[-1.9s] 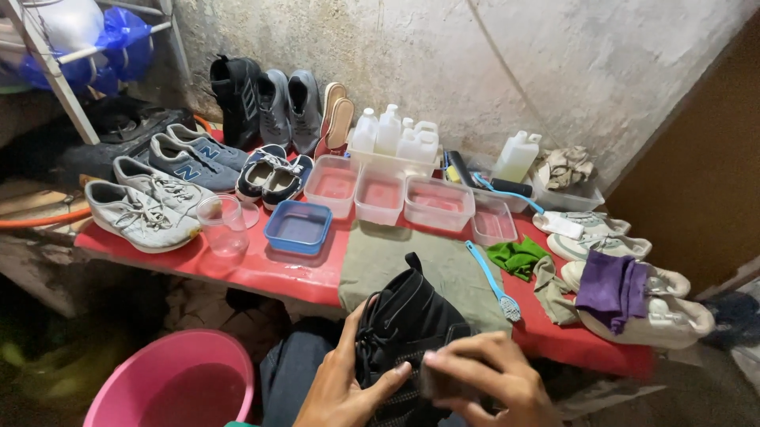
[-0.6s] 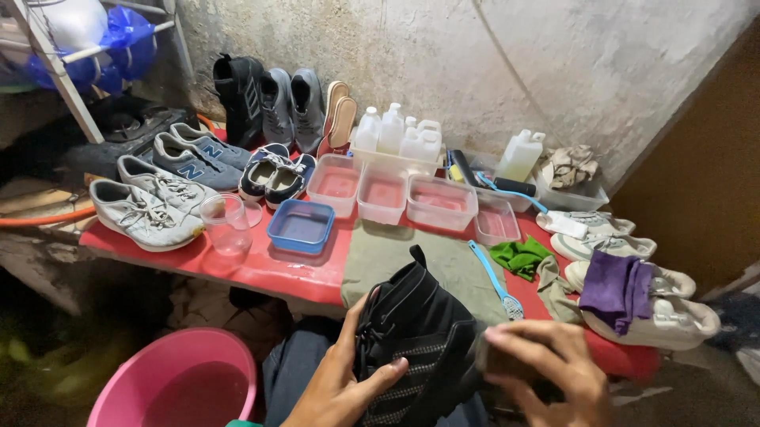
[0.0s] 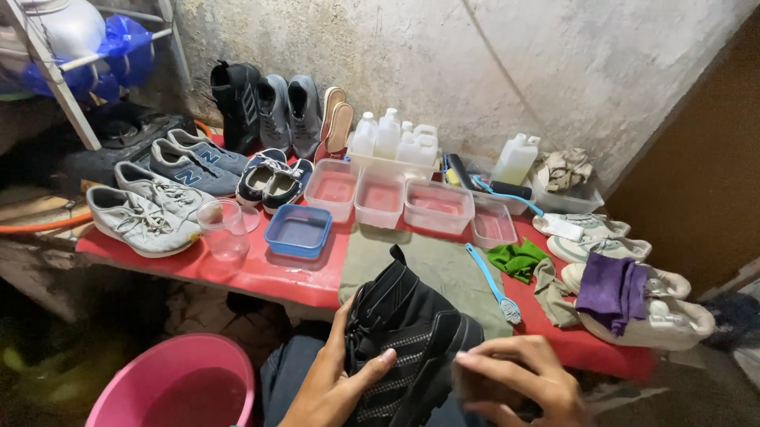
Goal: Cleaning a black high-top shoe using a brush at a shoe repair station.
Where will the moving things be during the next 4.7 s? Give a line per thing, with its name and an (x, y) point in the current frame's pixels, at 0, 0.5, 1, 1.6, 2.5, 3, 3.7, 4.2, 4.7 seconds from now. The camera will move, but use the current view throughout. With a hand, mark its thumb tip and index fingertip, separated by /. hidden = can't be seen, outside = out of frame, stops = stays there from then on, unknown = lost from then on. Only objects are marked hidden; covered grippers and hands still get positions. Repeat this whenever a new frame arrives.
black high-top shoe: (406, 350) (421, 360) (430, 368) (426, 384) (368, 397) (350, 392) (356, 413) (353, 411) (354, 405)
wooden brush with dark bristles: (482, 382) (514, 347) (505, 326) (509, 344) (424, 374) (414, 367) outside outside (401, 402)
left hand: (394, 353)/(369, 291) (404, 377)/(395, 301) (395, 382)/(389, 297) (403, 374)/(373, 314) (374, 342)/(351, 331) (353, 326)/(351, 334) (366, 334)/(350, 365) (359, 329)/(339, 360) (345, 320)/(327, 353)
right hand: (471, 392)/(468, 348) (492, 371)/(492, 327) (526, 309)/(499, 303) (492, 328)/(490, 344) (407, 370)/(419, 359) (407, 397)/(412, 343) outside outside (401, 418)/(382, 394)

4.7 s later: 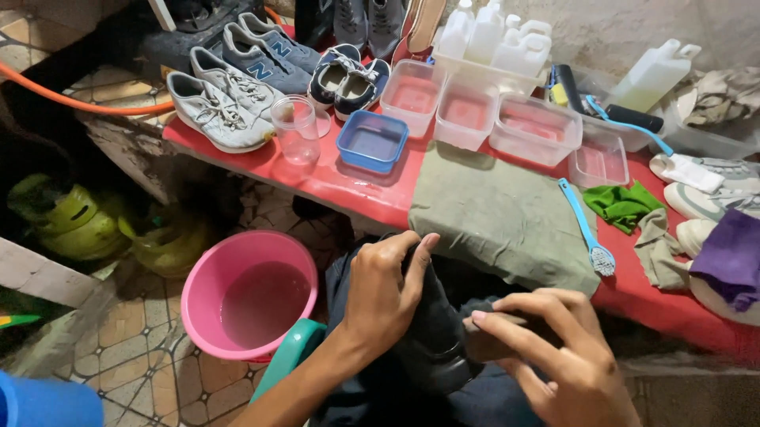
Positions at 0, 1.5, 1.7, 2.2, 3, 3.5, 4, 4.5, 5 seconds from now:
black high-top shoe: (435, 330) (485, 346) (494, 348) (467, 350) (463, 361) (475, 354) (489, 360) (495, 353) (471, 352)
wooden brush with dark bristles: (492, 338) (556, 320) (564, 303) (530, 326) (509, 346) (531, 351) (555, 341) (563, 318) (521, 343)
left hand: (434, 241)/(409, 272) (430, 256)/(439, 285) (435, 255)/(441, 288) (441, 255)/(446, 289) (462, 273)/(458, 303) (450, 271)/(453, 302) (448, 276)/(457, 305) (444, 271)/(454, 299) (438, 263)/(450, 289)
right hand: (487, 353)/(473, 327) (525, 341)/(538, 295) (531, 322)/(551, 285) (523, 330)/(533, 303) (508, 343)/(515, 311) (523, 353)/(534, 313) (535, 354)/(548, 314) (541, 336)/(557, 303) (520, 356)/(517, 320)

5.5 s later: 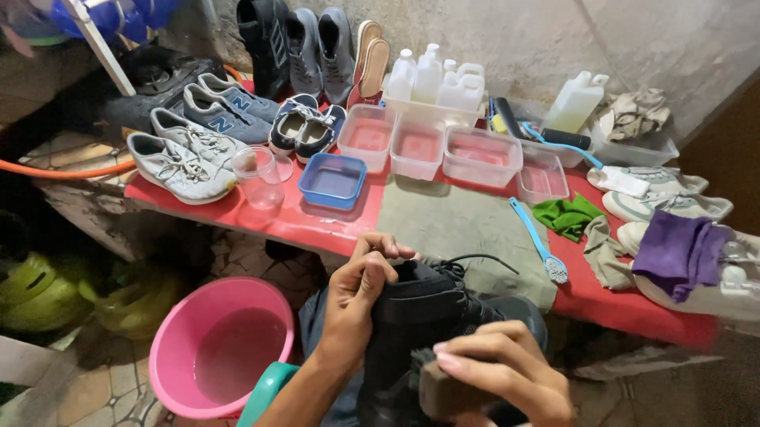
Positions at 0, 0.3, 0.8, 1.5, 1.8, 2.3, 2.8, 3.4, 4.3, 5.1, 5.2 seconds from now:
black high-top shoe: (427, 338) (420, 333) (414, 339) (423, 349) (432, 354) (430, 361) (418, 341) (413, 339) (408, 335) (409, 319) (405, 318)
wooden brush with dark bristles: (449, 387) (450, 387) (476, 369) (491, 333) (505, 315) (490, 327) (447, 389) (467, 348) (477, 341) (431, 395) (454, 380)
left hand: (373, 265)/(393, 288) (351, 262)/(374, 286) (338, 256)/(359, 282) (342, 259)/(360, 285) (347, 265)/(366, 291) (346, 270)/(366, 299) (358, 269)/(374, 299) (355, 272)/(375, 294) (334, 257)/(352, 289) (322, 248)/(340, 271) (322, 248)/(340, 274)
right hand: (456, 387)/(457, 339) (454, 390)/(451, 337) (466, 382)/(462, 338) (478, 362)/(484, 312) (483, 340)/(494, 294) (482, 347)/(487, 297) (447, 385)/(450, 337) (449, 360)/(463, 324) (459, 363)/(462, 331) (428, 396)/(420, 375) (442, 399)/(432, 362)

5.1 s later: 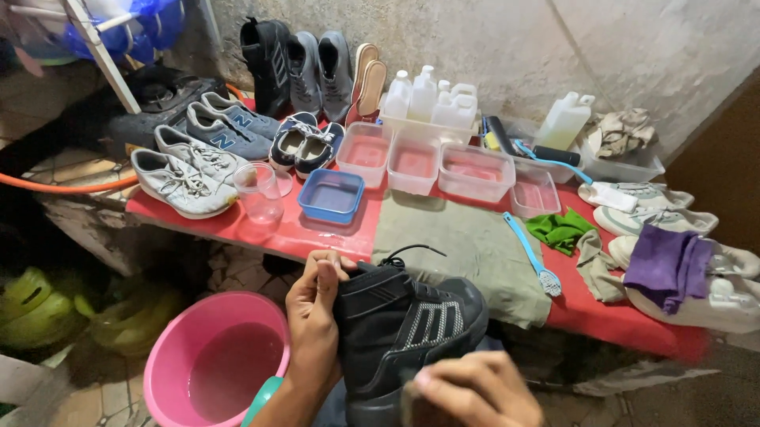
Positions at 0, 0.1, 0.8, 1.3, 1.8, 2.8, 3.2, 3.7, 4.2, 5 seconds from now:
black high-top shoe: (406, 332) (402, 331) (386, 337) (375, 335) (368, 329) (372, 321) (382, 325) (396, 336) (390, 332) (397, 345)
wooden brush with dark bristles: (427, 406) (449, 390) hidden hidden (450, 369) (440, 395) (472, 342) (482, 373) (512, 337) (505, 338)
left hand: (323, 263)/(339, 285) (322, 263)/(340, 288) (319, 268)/(341, 288) (303, 270)/(320, 290) (291, 273)/(313, 289) (267, 274)/(296, 291) (274, 277)/(302, 304) (274, 274)/(302, 301) (267, 271)/(297, 296) (286, 290)/(318, 327)
right hand: (425, 406)/(417, 386) (438, 408)/(429, 373) (417, 410)/(413, 392) (413, 415)/(397, 396) (439, 383)/(426, 356) (444, 399)/(433, 368) (467, 364)/(456, 332) (482, 378)/(475, 340) (496, 354)/(495, 324) (489, 357)/(494, 309)

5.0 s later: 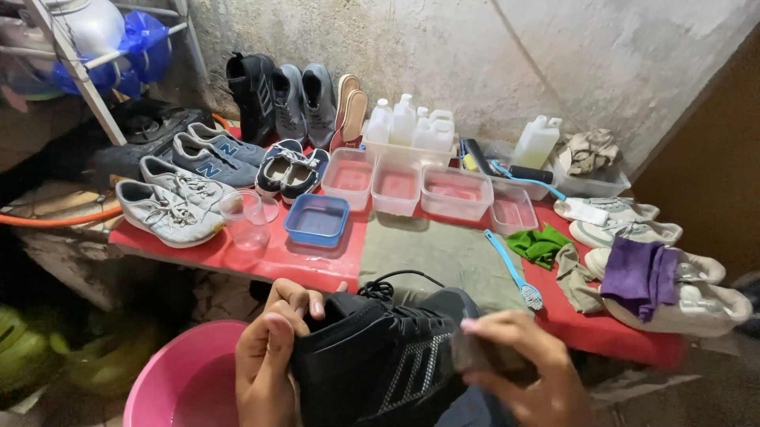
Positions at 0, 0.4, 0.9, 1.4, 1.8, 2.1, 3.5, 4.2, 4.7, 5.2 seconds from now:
black high-top shoe: (380, 362) (409, 368) (445, 376) (501, 375) (489, 361) (431, 324) (422, 318) (446, 337) (467, 343) (498, 355)
wooden brush with dark bristles: (484, 351) (551, 300) (631, 336) outside (735, 356) (674, 349) (642, 347) (723, 359) (708, 354) (737, 383)
left hand: (272, 314)/(304, 349) (270, 289)/(291, 327) (318, 285)/(331, 316) (388, 324)/(421, 318) (407, 356)/(403, 318) (353, 320)/(357, 299) (358, 312)/(362, 299) (355, 312)/(356, 315) (362, 337)/(366, 295) (387, 335)/(394, 296)
right hand: (471, 371)/(473, 324) (587, 299)/(557, 274) (672, 347)/(639, 299) outside/(713, 357) outside (656, 375)/(719, 326) (575, 341)/(631, 320) (687, 369)/(741, 345) (651, 360)/(663, 318) outside/(689, 405)

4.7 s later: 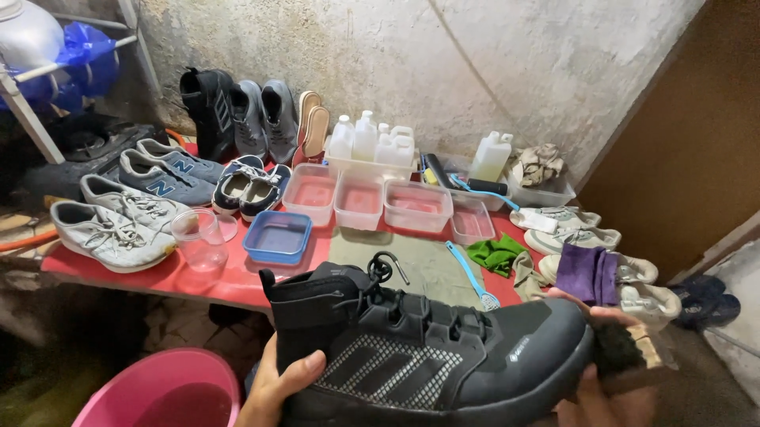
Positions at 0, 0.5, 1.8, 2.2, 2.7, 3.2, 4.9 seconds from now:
black high-top shoe: (422, 356) (453, 365) (317, 346) (308, 353) (303, 374) (297, 387) (297, 395)
wooden brush with dark bristles: (623, 352) (653, 374) (459, 318) (430, 275) (430, 290) stops
small beige rag: (528, 279) (528, 279) (528, 279) (528, 279) (528, 279) (528, 279) (593, 292)
left hand: (316, 358)/(323, 313) (343, 353)/(352, 313) (329, 387)/(318, 307) (303, 373)/(322, 321) (368, 373)/(377, 362) (371, 391)/(382, 372) (370, 406)/(374, 392)
right hand: (587, 359)/(597, 319) outside/(625, 399) (474, 295)/(470, 306) (449, 284)/(464, 279) (482, 303)/(493, 297) (525, 323)/(537, 312) (601, 275)/(626, 288)

